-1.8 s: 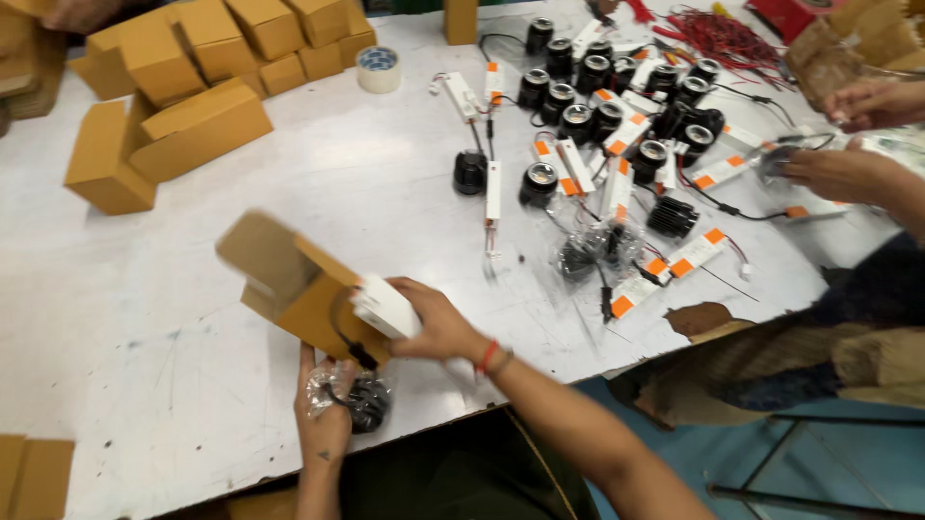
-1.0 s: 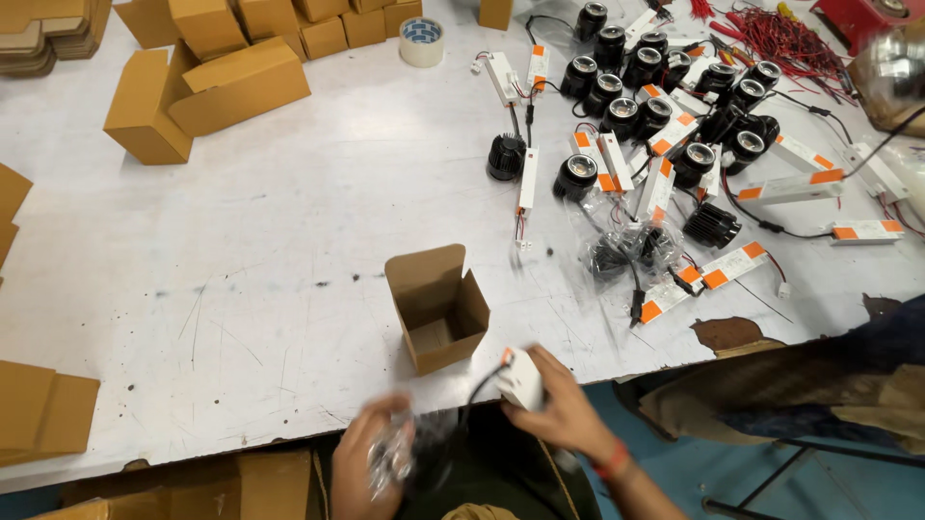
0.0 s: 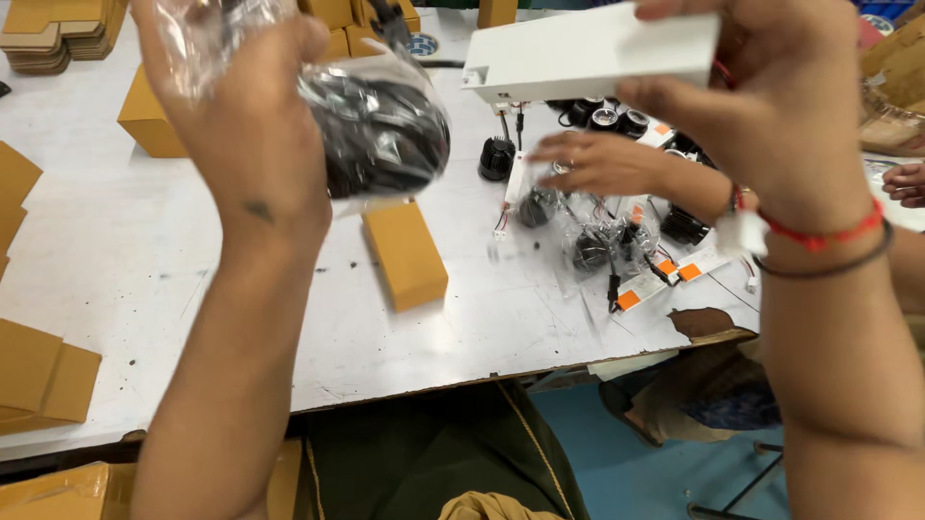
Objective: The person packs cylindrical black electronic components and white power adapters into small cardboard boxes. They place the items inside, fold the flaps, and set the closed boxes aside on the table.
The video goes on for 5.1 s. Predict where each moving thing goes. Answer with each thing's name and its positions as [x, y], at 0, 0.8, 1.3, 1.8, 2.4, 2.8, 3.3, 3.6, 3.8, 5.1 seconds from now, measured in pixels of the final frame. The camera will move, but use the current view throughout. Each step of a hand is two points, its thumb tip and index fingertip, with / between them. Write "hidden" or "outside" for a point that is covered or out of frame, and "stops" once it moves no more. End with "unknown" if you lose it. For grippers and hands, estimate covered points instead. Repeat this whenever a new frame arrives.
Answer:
small brown cardboard box: [405, 254] [405, 254] [408, 165] [408, 172] [442, 273] [446, 280] stops
black cylindrical lamp in plastic bag: [369, 130] hidden hidden hidden hidden hidden hidden [388, 450] [375, 444] [435, 252]
white and orange power adapter: [590, 55] [369, 371] [316, 406] [330, 424] [347, 445] [353, 442] [365, 435] [390, 429] [412, 393] [467, 240]
left hand: [305, 43]/[246, 6] [234, 316]/[262, 294] [173, 360]/[214, 332] [148, 370]/[200, 337] [156, 457]/[209, 431] unknown
right hand: [635, 83]/[644, 27] [400, 327]/[388, 303] [385, 233]/[422, 193] [400, 211]/[444, 171] [420, 347]/[491, 288] [404, 509]/[372, 441] [438, 465]/[416, 385] [410, 482]/[375, 430] [441, 438]/[425, 383] [464, 227]/[480, 212]

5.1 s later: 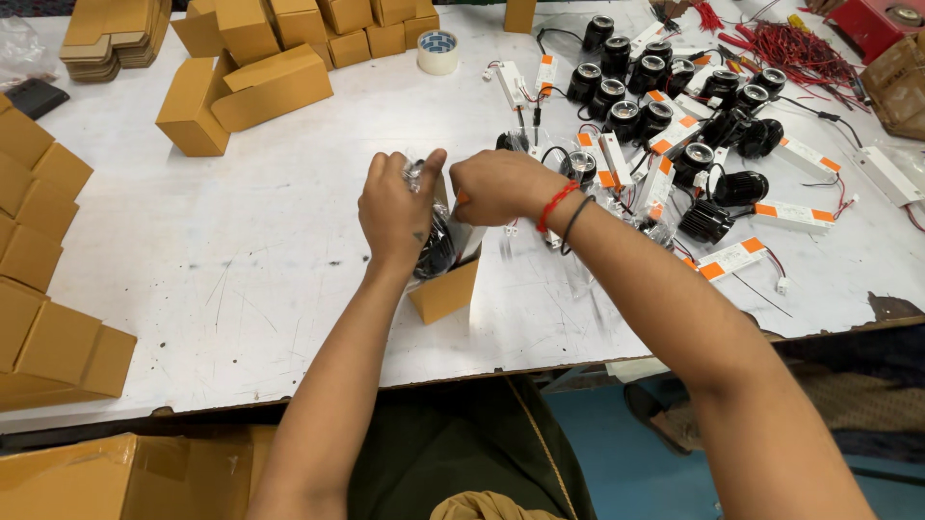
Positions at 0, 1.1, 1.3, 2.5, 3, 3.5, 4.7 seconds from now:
small brown cardboard box: [445, 274] [427, 272] [425, 268] [431, 270] [441, 267] [450, 295] [446, 313]
black cylindrical lamp in plastic bag: [432, 243] [437, 256] [436, 256] hidden [442, 276] hidden hidden
white and orange power adapter: [465, 231] hidden hidden hidden [468, 254] hidden hidden
left hand: [440, 157]/[409, 189] [416, 253]/[421, 250] [422, 252]/[426, 251] [382, 273]/[408, 240] [401, 256]/[415, 241] [444, 290]/[444, 271] [498, 382]/[412, 304]
right hand: [462, 218]/[479, 203] [458, 240]/[435, 236] [455, 238]/[437, 229] [427, 295]/[419, 294] [481, 223]/[455, 225] [469, 284]/[475, 269] [456, 357]/[434, 309]

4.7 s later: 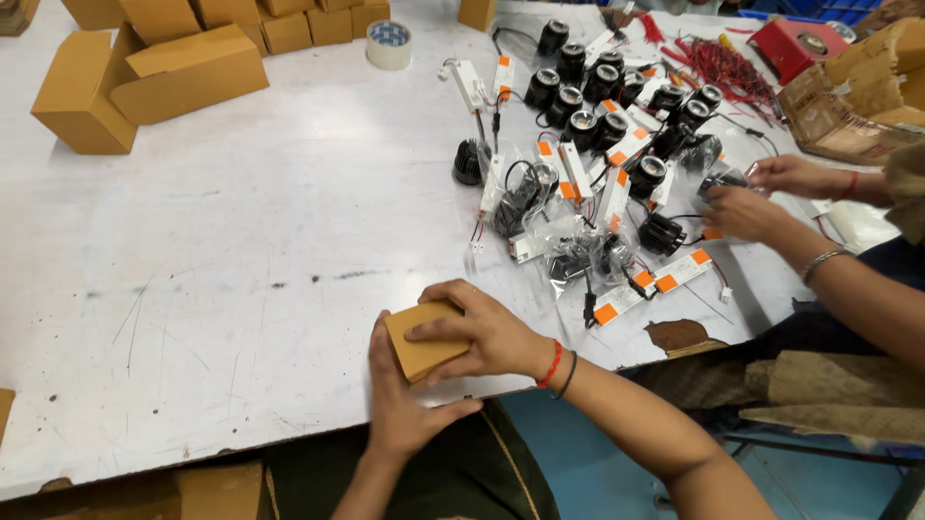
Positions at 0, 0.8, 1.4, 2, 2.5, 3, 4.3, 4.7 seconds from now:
small brown cardboard box: [426, 341] [421, 322] [431, 316] [436, 309] [263, 355] outside hidden hidden
left hand: [475, 404]/[382, 327] [471, 353]/[386, 313] [450, 350]/[424, 310] [443, 344]/[424, 315] [210, 362]/[146, 319] outside [210, 110]/[140, 71] [180, 51]/[127, 40]
right hand: [433, 384]/[410, 334] [440, 350]/[421, 323] [524, 290]/[486, 296] [455, 341]/[460, 272] [346, 357]/[316, 303] [374, 349]/[373, 333] [379, 277]/[389, 270] [393, 286]/[407, 276]

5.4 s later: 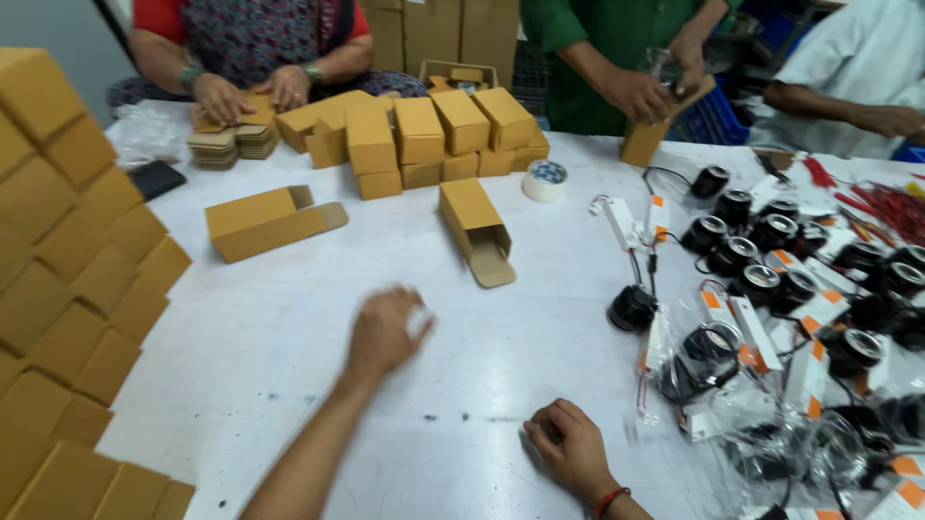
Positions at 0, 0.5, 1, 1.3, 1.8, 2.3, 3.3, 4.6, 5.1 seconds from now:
small brown cardboard box: [263, 224] [267, 218] [364, 271] [414, 413] [416, 434] [455, 463] stops
small brown cardboard box: [474, 227] [474, 227] [474, 227] [474, 227] [510, 366] outside stops
black cylindrical lamp in plastic bag: [689, 373] [689, 373] [689, 373] [689, 373] [689, 373] [689, 373] [672, 453] outside outside
white and orange power adapter: [727, 416] [727, 416] [727, 416] [727, 416] [727, 416] [727, 416] [727, 416] outside outside
left hand: [429, 323]/[417, 305] [304, 213]/[264, 194] [396, 304]/[371, 269] [446, 446]/[427, 408] [414, 442]/[401, 405] outside/[360, 511] outside outside outside
right hand: [528, 425]/[538, 425] [531, 421]/[545, 417] [525, 384]/[539, 387] [511, 320]/[520, 290] [537, 485]/[537, 446] outside [686, 504]/[677, 497] outside outside

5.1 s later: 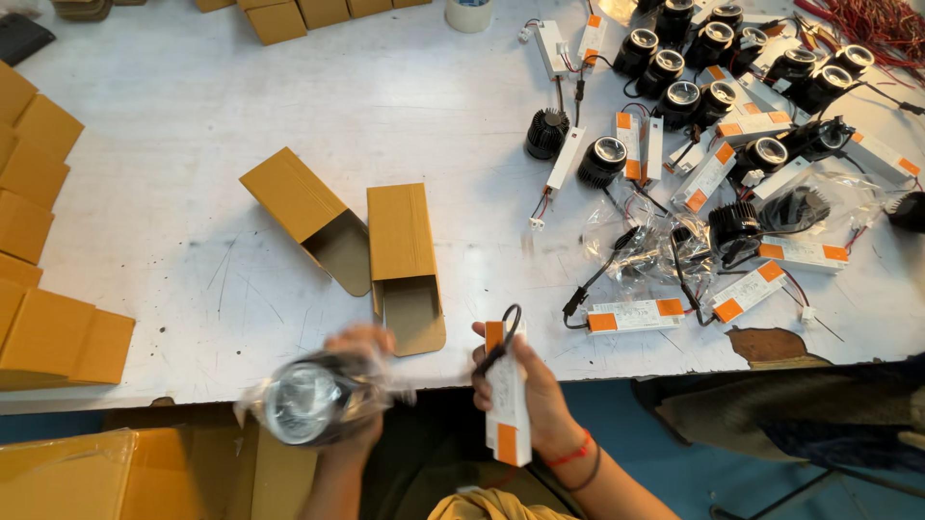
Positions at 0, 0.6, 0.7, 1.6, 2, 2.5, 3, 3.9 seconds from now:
small brown cardboard box: [402, 256] [431, 255] [475, 236] [426, 301] stops
black cylindrical lamp in plastic bag: [314, 400] [390, 183] [384, 212] [260, 319] [276, 320] [409, 266] [381, 161] [395, 200]
white and orange power adapter: [506, 393] [483, 306] [494, 263] [540, 369] [477, 482] [545, 239] [456, 188] [470, 160]
left hand: [365, 350]/[368, 333] [405, 214]/[388, 201] [409, 228]/[408, 229] [313, 386]/[304, 400] [271, 400]/[267, 363] [394, 265]/[354, 283] [320, 124]/[295, 186] [363, 147]/[329, 192]
right hand: [513, 348]/[477, 335] [465, 281]/[449, 252] [467, 264]/[453, 234] [515, 353]/[497, 330] [502, 494]/[480, 475] [586, 269]/[602, 210] [458, 150]/[484, 97] [466, 150]/[511, 104]

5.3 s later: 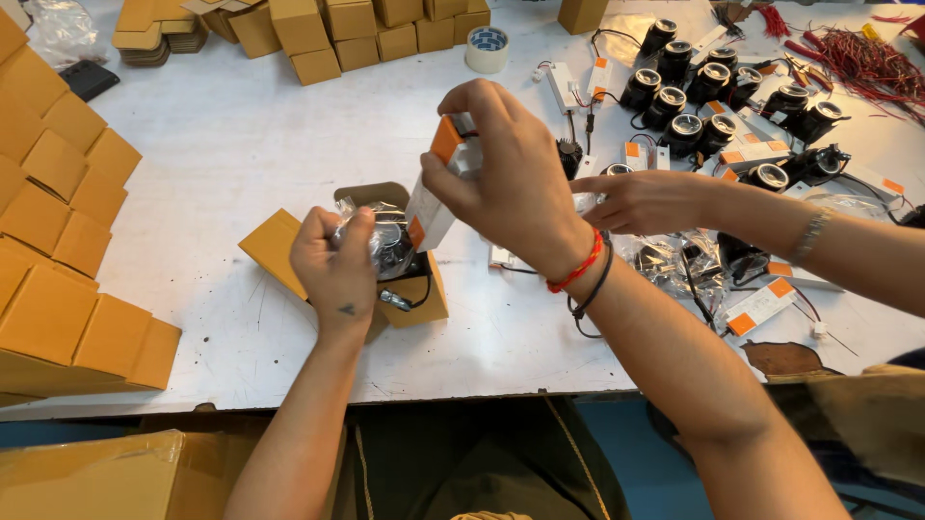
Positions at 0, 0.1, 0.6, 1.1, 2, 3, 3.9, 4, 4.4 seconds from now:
small brown cardboard box: [405, 282] [405, 282] [405, 282] [405, 282] [405, 282] [405, 282] [405, 282] [445, 267] [428, 289]
black cylindrical lamp in plastic bag: [382, 240] [370, 244] [320, 219] [406, 220] [447, 259] hidden [446, 262] [443, 265] [429, 268]
white and orange power adapter: [437, 185] [424, 183] [427, 186] [451, 225] [479, 227] [476, 222] [493, 203] [493, 207] [476, 224]
left hand: [364, 211]/[345, 251] [345, 212]/[330, 250] [261, 190]/[242, 245] [381, 185]/[363, 224] [436, 244]/[425, 238] [450, 255]/[450, 263] [432, 235]/[426, 237] [428, 234]/[424, 237] [403, 217]/[410, 224]
right hand: [430, 160]/[454, 113] [419, 157]/[444, 108] [422, 160]/[441, 116] [439, 204]/[462, 181] [463, 210]/[479, 198] [477, 247]/[474, 205] [497, 211]/[515, 163] [501, 203]/[523, 159] [471, 221]/[492, 186]

